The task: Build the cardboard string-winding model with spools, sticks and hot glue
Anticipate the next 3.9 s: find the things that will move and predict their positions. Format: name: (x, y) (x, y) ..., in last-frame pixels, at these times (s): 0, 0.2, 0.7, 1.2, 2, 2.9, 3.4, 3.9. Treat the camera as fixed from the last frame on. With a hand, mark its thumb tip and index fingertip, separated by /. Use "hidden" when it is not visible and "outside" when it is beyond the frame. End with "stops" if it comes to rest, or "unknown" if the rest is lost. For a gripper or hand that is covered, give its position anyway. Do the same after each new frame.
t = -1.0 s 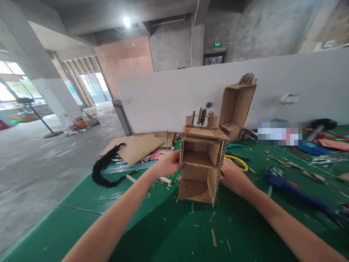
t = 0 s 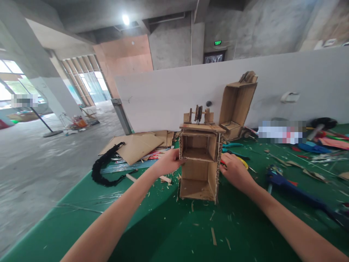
cardboard elevator model with pulley spool: (200, 159) (199, 158) (200, 161) (197, 154) (199, 154) (199, 153) (194, 154) (190, 154)
left hand: (185, 160)/(186, 161) (186, 159)/(185, 160) (185, 163)/(190, 162) (186, 156)/(185, 144) (185, 156)/(180, 138) (174, 132)/(189, 130) (175, 117)/(181, 110) (176, 125)/(176, 115)
right hand: (219, 163)/(217, 164) (218, 169)/(217, 171) (220, 164)/(217, 165) (218, 165)/(217, 167) (218, 164)/(216, 161) (211, 171)/(207, 160) (209, 179)/(205, 164) (210, 166)/(204, 160)

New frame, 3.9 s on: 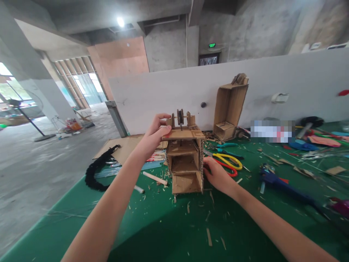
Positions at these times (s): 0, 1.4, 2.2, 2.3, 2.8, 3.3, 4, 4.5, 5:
left hand: (169, 127)/(170, 117) (169, 132)/(174, 125) (171, 132)/(176, 128) (171, 131)/(176, 128) (171, 131)/(174, 130) (171, 131)/(176, 129) (172, 131)/(177, 129) stops
right hand: (205, 166)/(199, 161) (211, 160)/(211, 162) (212, 164)/(213, 167) (212, 164)/(213, 167) (210, 160)/(211, 162) (211, 160)/(212, 162) (210, 164)/(211, 166) (211, 163)/(212, 166) (210, 160)/(212, 162)

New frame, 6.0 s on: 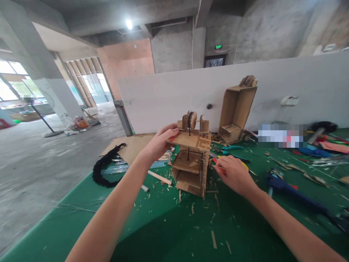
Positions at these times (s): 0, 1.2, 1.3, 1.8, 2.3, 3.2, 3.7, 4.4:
left hand: (180, 131)/(185, 129) (179, 131)/(186, 129) (179, 131)/(186, 128) (180, 131)/(185, 130) (180, 131)/(186, 128) (180, 131)/(184, 132) (181, 131)/(184, 132) (181, 131)/(186, 117)

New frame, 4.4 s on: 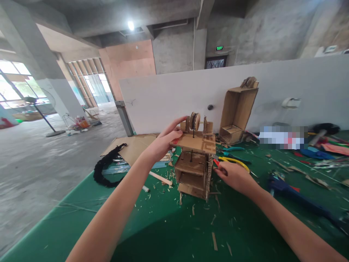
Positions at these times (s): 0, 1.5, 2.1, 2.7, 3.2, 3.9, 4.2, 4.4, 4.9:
left hand: (182, 132)/(187, 118) (184, 137)/(196, 124) (184, 138)/(194, 119) (185, 138)/(195, 116) (183, 138)/(195, 127) (182, 136)/(195, 125) (183, 138)/(195, 115) (183, 137)/(195, 120) (182, 139)/(195, 115)
right hand: (216, 169)/(223, 174) (217, 169)/(217, 173) (218, 170)/(217, 173) (217, 171)/(217, 174) (216, 172)/(216, 174) (216, 173)/(215, 173) stops

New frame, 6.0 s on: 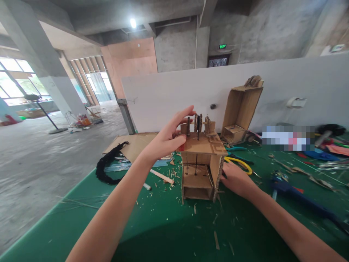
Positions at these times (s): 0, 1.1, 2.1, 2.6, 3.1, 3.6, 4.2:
left hand: (186, 138)/(199, 111) (188, 136)/(200, 128) (188, 136)/(200, 117) (186, 138)/(200, 115) (187, 130)/(184, 114) (190, 135)/(188, 125) (191, 135)/(189, 131)
right hand: (218, 173)/(215, 172) (217, 174)/(214, 171) (218, 174)/(214, 171) (218, 174)/(213, 169) (218, 169)/(217, 172) (219, 165)/(219, 167) (219, 168)/(219, 170)

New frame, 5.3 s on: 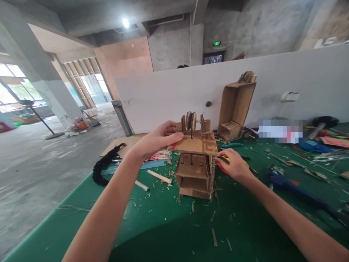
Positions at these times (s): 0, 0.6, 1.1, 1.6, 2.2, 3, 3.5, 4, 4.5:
cardboard elevator model with pulley spool: (195, 159) (195, 159) (201, 159) (201, 159) (202, 159) (202, 159) (203, 159) (201, 159) (203, 160)

